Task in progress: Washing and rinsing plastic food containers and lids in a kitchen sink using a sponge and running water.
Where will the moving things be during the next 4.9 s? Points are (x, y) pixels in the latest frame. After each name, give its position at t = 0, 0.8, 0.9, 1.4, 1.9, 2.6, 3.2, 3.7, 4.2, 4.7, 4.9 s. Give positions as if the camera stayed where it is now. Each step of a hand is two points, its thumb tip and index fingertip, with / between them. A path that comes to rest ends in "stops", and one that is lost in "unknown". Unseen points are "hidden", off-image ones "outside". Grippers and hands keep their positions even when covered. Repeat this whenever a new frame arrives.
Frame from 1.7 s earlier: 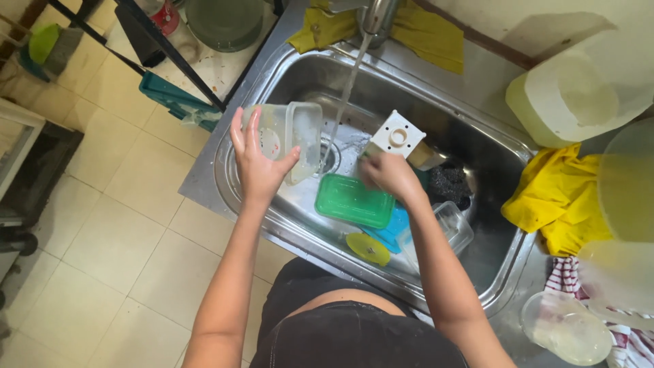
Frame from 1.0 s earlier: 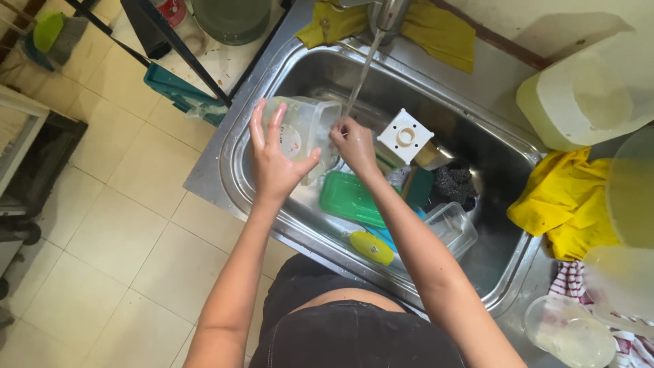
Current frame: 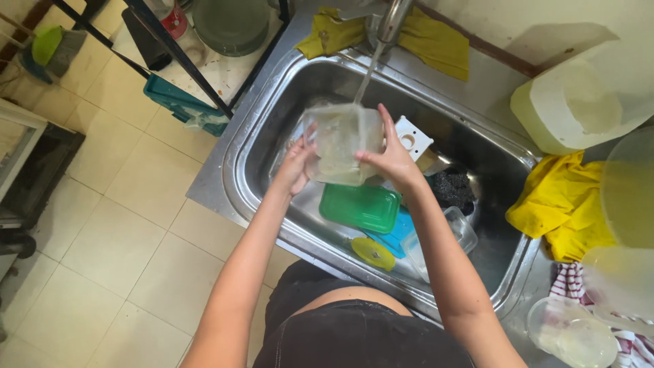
deep square clear plastic container: (342, 143) (348, 125) (351, 121) (378, 105) (360, 124) (296, 133) (330, 151) (331, 147) (344, 146) (349, 152) (346, 152)
steel wool scrubber: (452, 190) (452, 190) (452, 190) (452, 190) (452, 190) (442, 185) (579, 113) (578, 87) (577, 61) (334, 138) (330, 148)
left hand: (316, 144)/(314, 121) (318, 143)/(323, 139) (321, 135)/(326, 133) (341, 114)/(344, 110) (333, 134)/(347, 124) (269, 128)/(277, 121) (307, 141)/(312, 138) (300, 138)/(320, 137) (310, 131)/(326, 128) (320, 132)/(314, 122) (320, 131)/(313, 121)
right hand: (350, 155)/(376, 102) (336, 159)/(393, 102) (341, 149)/(399, 93) (355, 146)/(429, 95) (368, 149)/(418, 121) (444, 174)/(447, 166) (549, 125)/(587, 95) (551, 74)/(561, 84) (570, 77)/(580, 51) (328, 146)/(326, 142) (320, 166)/(319, 160)

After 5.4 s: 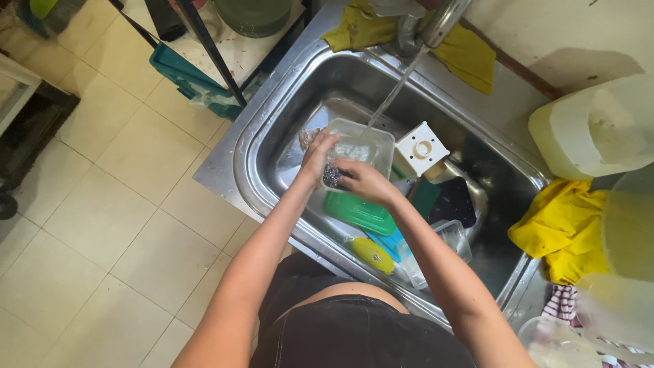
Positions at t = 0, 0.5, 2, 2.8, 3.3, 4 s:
deep square clear plastic container: (358, 155) (361, 160) (343, 158) (346, 150) (347, 151) (335, 147)
steel wool scrubber: (334, 176) (343, 151) (366, 150) (389, 122) (343, 145) (383, 139)
left hand: (343, 135)/(333, 127) (345, 136)/(329, 126) (343, 125)/(323, 131) (330, 137)/(327, 141) (338, 150)/(341, 150) (303, 137)/(305, 143)
right hand: (333, 181)/(329, 178) (335, 148)/(338, 144) (348, 163)/(357, 144) (370, 127)/(387, 107) (346, 158)/(343, 139) (370, 144)/(376, 131)

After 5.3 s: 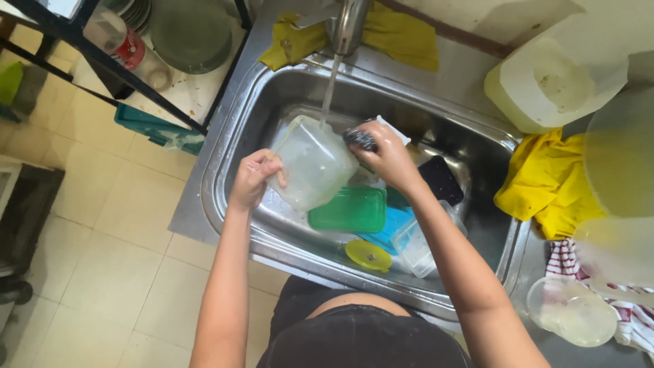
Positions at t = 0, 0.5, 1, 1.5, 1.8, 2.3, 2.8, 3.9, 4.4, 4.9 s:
deep square clear plastic container: (312, 163) (302, 168) (296, 179) (306, 153) (303, 156) (298, 148) (309, 167) (320, 129) (302, 133) (326, 132)
steel wool scrubber: (360, 139) (309, 146) (340, 159) (334, 120) (346, 141) (308, 140) (314, 126) (552, 84) (552, 84) hidden
left hand: (283, 161)/(280, 170) (304, 145)/(298, 145) (294, 141)/(285, 145) (300, 164)/(262, 120) (293, 162)/(257, 128) (319, 162)/(274, 127) (313, 169)/(272, 138) (267, 134)/(309, 127) (284, 158)/(264, 119) (292, 141)/(289, 129)
right hand: (350, 145)/(355, 127) (302, 146)/(306, 133) (331, 163)/(327, 135) (325, 115)/(329, 107) (345, 136)/(355, 118) (302, 152)/(306, 135) (310, 133)/(305, 114) (463, 88)/(458, 83) (293, 119)/(300, 122) (335, 175)/(333, 179)

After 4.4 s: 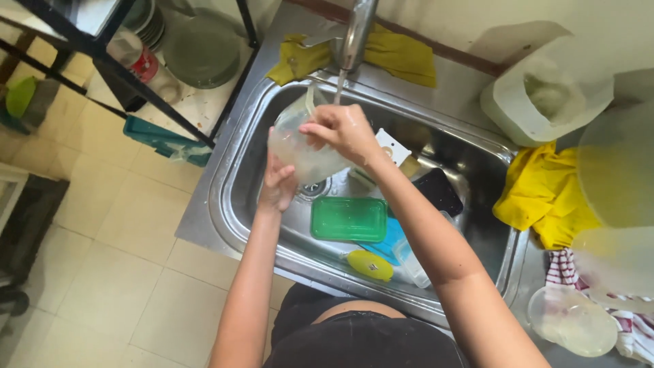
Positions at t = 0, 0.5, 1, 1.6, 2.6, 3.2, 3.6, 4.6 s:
deep square clear plastic container: (309, 141) (331, 140) (310, 164) (304, 173) (343, 233) (378, 219) (376, 223) (378, 201)
steel wool scrubber: (542, 94) hidden hidden hidden hidden hidden (405, 192) hidden
left hand: (291, 165)/(272, 128) (298, 150)/(294, 138) (281, 144)/(269, 137) (296, 211)/(310, 153) (316, 224)/(310, 201) (369, 187)/(362, 176) (391, 200)/(375, 178) (384, 234)/(379, 176)
right hand: (301, 127)/(308, 129) (340, 181)/(338, 185) (334, 165)/(329, 160) (314, 203)/(312, 198) (527, 106)/(514, 100) unknown

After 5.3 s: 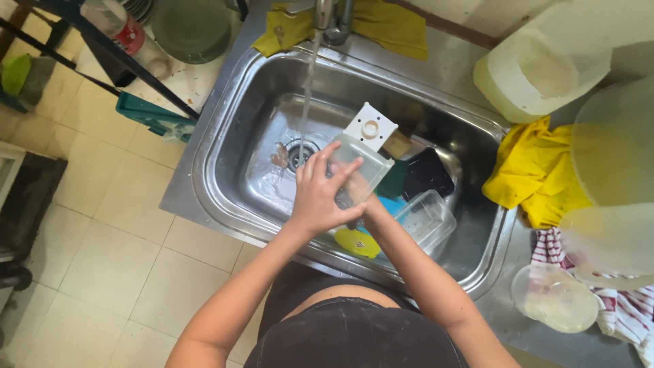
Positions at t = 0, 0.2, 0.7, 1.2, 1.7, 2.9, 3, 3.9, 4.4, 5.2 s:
deep square clear plastic container: (356, 171) (353, 176) (337, 173) (326, 180) (338, 184) (342, 188) (337, 181) (308, 156) (304, 164) (341, 103)
steel wool scrubber: (345, 194) (348, 182) (359, 213) (344, 211) (332, 209) (358, 207) (360, 210) (537, 82) stops
left hand: (364, 208)/(361, 160) (364, 209)/(359, 162) (342, 223)/(321, 170) (341, 204)/(313, 165) (355, 216)/(337, 180) (347, 228)/(345, 193) (341, 217)/(335, 182) (273, 141)/(264, 151) (266, 148)/(262, 149) (298, 127)/(302, 120)
right hand: (350, 164)/(344, 168) (355, 158)/(345, 164) (332, 190)/(328, 173) (333, 241)/(338, 222) (318, 192)/(317, 189) (363, 180)/(366, 169) (377, 181)/(383, 168) (364, 112)/(356, 111) (312, 105)/(316, 116) (367, 106)/(391, 69)

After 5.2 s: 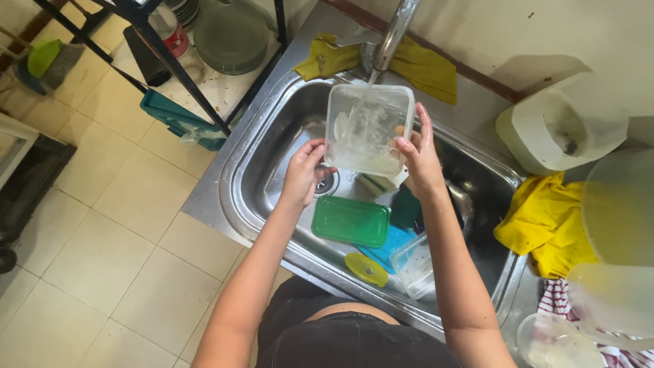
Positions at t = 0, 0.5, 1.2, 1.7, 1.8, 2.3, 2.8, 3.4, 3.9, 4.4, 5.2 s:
deep square clear plastic container: (369, 129) (394, 121) (352, 134) (341, 139) (344, 147) (327, 160) (321, 148) (317, 132) (319, 125) (333, 161) (339, 112)
left hand: (323, 146)/(327, 140) (344, 150)/(345, 131) (319, 147)/(329, 158) (305, 111)/(325, 115) (304, 98)/(337, 111) (330, 120)/(332, 111) (310, 120)/(310, 104) (292, 91)/(297, 91) (300, 81)/(305, 82) (326, 119)/(317, 130) (327, 50)/(336, 40)
right hand: (396, 136)/(420, 105) (424, 131)/(446, 107) (362, 178)/(386, 107) (350, 191)/(383, 124) (341, 190)/(388, 126) (354, 171)/(358, 154) (355, 134)/(348, 118) (349, 148)/(359, 148) (346, 147)/(348, 142) (371, 163)/(362, 167) (341, 147)/(339, 146)

